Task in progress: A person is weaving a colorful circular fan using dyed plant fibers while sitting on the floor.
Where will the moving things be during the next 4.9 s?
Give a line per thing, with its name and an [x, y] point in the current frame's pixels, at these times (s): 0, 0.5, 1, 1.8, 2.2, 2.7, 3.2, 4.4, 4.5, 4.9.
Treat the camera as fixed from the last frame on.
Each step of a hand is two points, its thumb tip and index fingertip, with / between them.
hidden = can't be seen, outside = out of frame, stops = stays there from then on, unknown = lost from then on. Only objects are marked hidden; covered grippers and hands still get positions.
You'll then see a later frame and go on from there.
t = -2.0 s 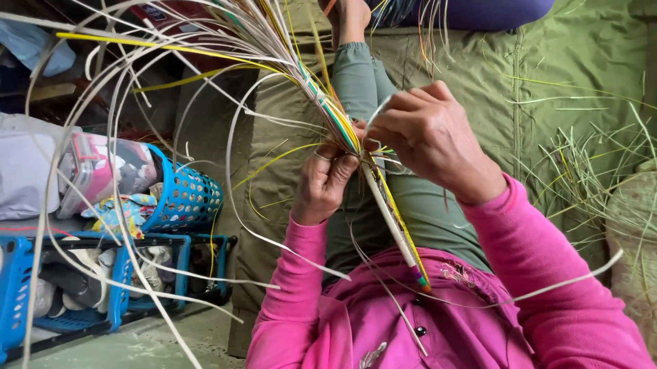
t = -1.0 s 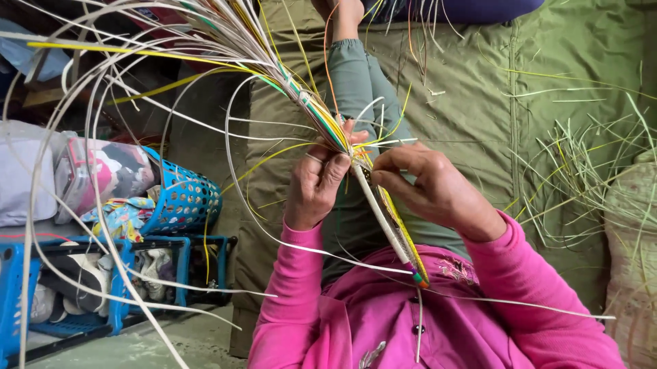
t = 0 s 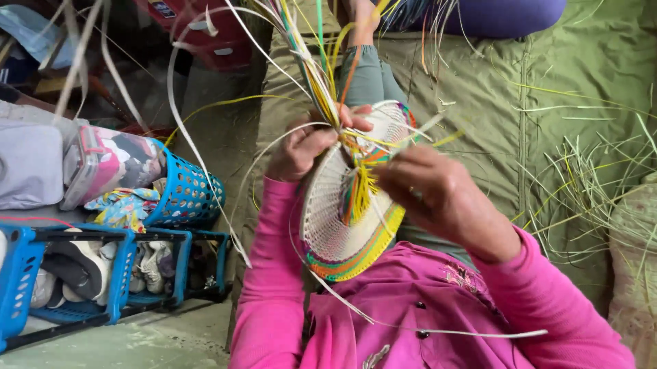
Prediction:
woven circular fan with fiber bundle: [359, 184] [366, 190] [371, 190] [372, 192] [367, 192] [361, 195] [358, 189] [371, 192] [371, 192] [365, 196]
left hand: [334, 137]/[347, 126] [345, 151]/[354, 129] [351, 156]/[358, 143] [356, 156]/[356, 139] [355, 154]/[353, 153] [353, 152]/[349, 158] [352, 155]/[352, 155] [354, 155]/[362, 147] stops
right hand: [381, 199]/[367, 188] [368, 143]/[359, 129] [368, 129]/[376, 129] [355, 130]/[361, 130] [359, 139]/[358, 127] [362, 166]/[359, 166] [356, 199]/[357, 202] [377, 179]/[380, 160] [375, 176]/[386, 169] [377, 195]/[370, 190]

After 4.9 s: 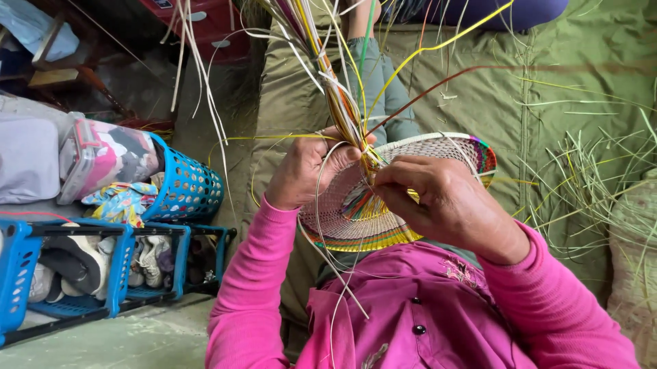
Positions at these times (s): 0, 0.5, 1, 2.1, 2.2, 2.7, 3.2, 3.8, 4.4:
woven circular fan with fiber bundle: [372, 195] [377, 194] [379, 189] [372, 181] [371, 181] [375, 191] [377, 194] [378, 189] [369, 188]
left hand: [359, 154]/[366, 144] [365, 162]/[370, 149] [357, 153]/[367, 139] [355, 146]/[363, 150] [355, 148]/[364, 147] [358, 154]/[365, 149] [358, 169]/[363, 148] [359, 158]/[361, 155] [354, 148]/[365, 151]
right hand: [383, 195]/[377, 189] [375, 155]/[350, 136] [389, 170]/[387, 180] [366, 200]/[360, 202] [377, 200]/[363, 201] [371, 174]/[364, 152] [347, 159]/[333, 136] [358, 137]/[353, 122] [372, 198]/[366, 184]

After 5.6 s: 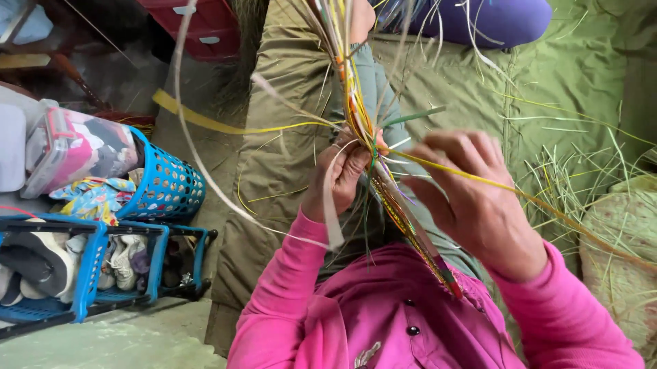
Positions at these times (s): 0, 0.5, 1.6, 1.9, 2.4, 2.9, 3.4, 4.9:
woven circular fan with fiber bundle: [390, 195] [392, 201] [394, 205] [395, 205] [394, 207] [395, 204] [383, 180] [385, 206]
right hand: [405, 187]/[406, 157] [388, 129]/[399, 129] [397, 161]/[388, 151] [397, 162]/[383, 151] [377, 142]/[367, 130] [390, 136]/[386, 122] [372, 235]/[358, 208] [393, 166]/[378, 157]

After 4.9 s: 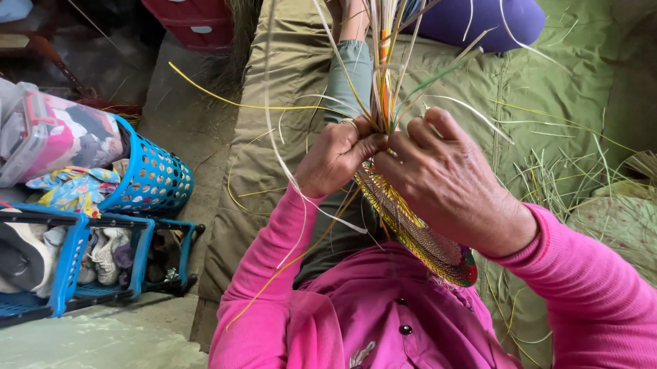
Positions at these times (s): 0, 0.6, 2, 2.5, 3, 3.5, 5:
woven circular fan with fiber bundle: [390, 200] [401, 196] [372, 171] [379, 190] [375, 191] [372, 187] [377, 186]
left hand: [380, 142]/[389, 140] [379, 147]/[387, 140] [356, 121]/[366, 115] [377, 154]/[380, 151] [379, 151]/[378, 143] [373, 151]/[372, 145] [376, 156]/[373, 157]
right hand: [401, 160]/[387, 150] [400, 153]/[386, 138] [339, 223]/[333, 191] [395, 151]/[391, 143] [391, 130]/[398, 134] [403, 129]/[399, 133] [358, 231]/[358, 231]

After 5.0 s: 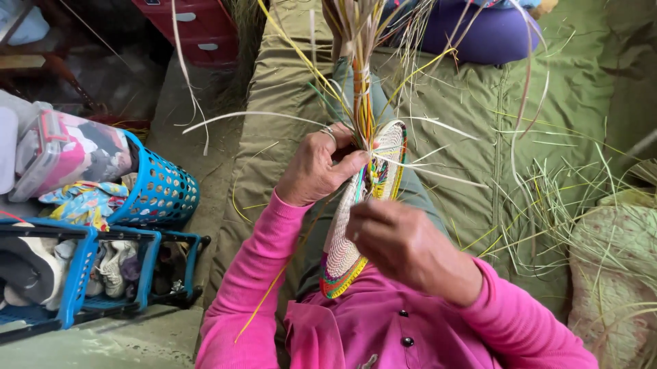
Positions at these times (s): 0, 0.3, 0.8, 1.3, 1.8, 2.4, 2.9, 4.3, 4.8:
woven circular fan with fiber bundle: [372, 187] [370, 193] [367, 199] [369, 195] [372, 197] [378, 194] [377, 191] [388, 200] [389, 202]
left hand: [371, 158]/[368, 159] [367, 155]/[365, 157] [371, 159]/[372, 158] [369, 158]/[371, 151] [368, 154]/[366, 154] [363, 156]/[358, 154] [361, 155]/[362, 150] [383, 167]/[378, 165] [377, 159]/[374, 159]
right hand: [353, 230]/[353, 231] [382, 229]/[384, 237] [355, 190]/[358, 192] [388, 165]/[382, 158] [374, 159]/[361, 156] [368, 152]/[369, 139] [381, 154]/[381, 146] [399, 169]/[393, 150] [401, 148]/[391, 129]

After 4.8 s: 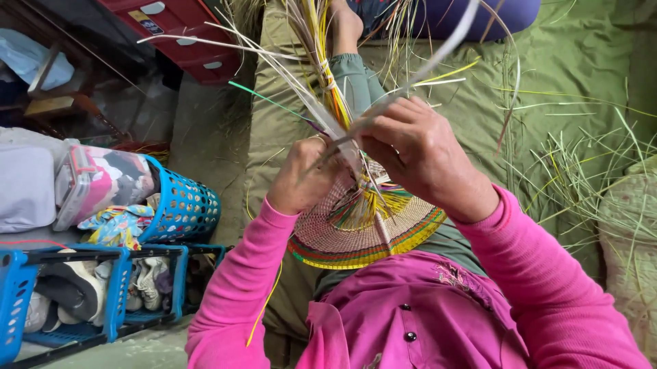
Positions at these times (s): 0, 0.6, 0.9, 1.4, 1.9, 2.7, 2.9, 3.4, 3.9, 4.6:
woven circular fan with fiber bundle: [365, 200] [362, 201] [366, 200] [366, 199] [365, 199] [373, 182] [376, 189] [382, 197] [396, 200] [371, 172]
left hand: [352, 158]/[351, 159] [356, 147]/[350, 155] [360, 149]/[342, 158] [353, 151]/[345, 160] [349, 162]/[350, 156] [347, 143]/[352, 119] [352, 144]/[363, 125] [361, 148]/[372, 139] [375, 156]/[381, 142] [362, 149]/[377, 139]
right hand: [365, 147]/[351, 130] [377, 184]/[356, 182] [366, 162]/[358, 153] [361, 170]/[361, 149] [367, 164]/[350, 145] [398, 214]/[421, 212] [404, 224]/[407, 208] [388, 162]/[384, 155] [365, 115]/[376, 118] [374, 225]/[359, 206]

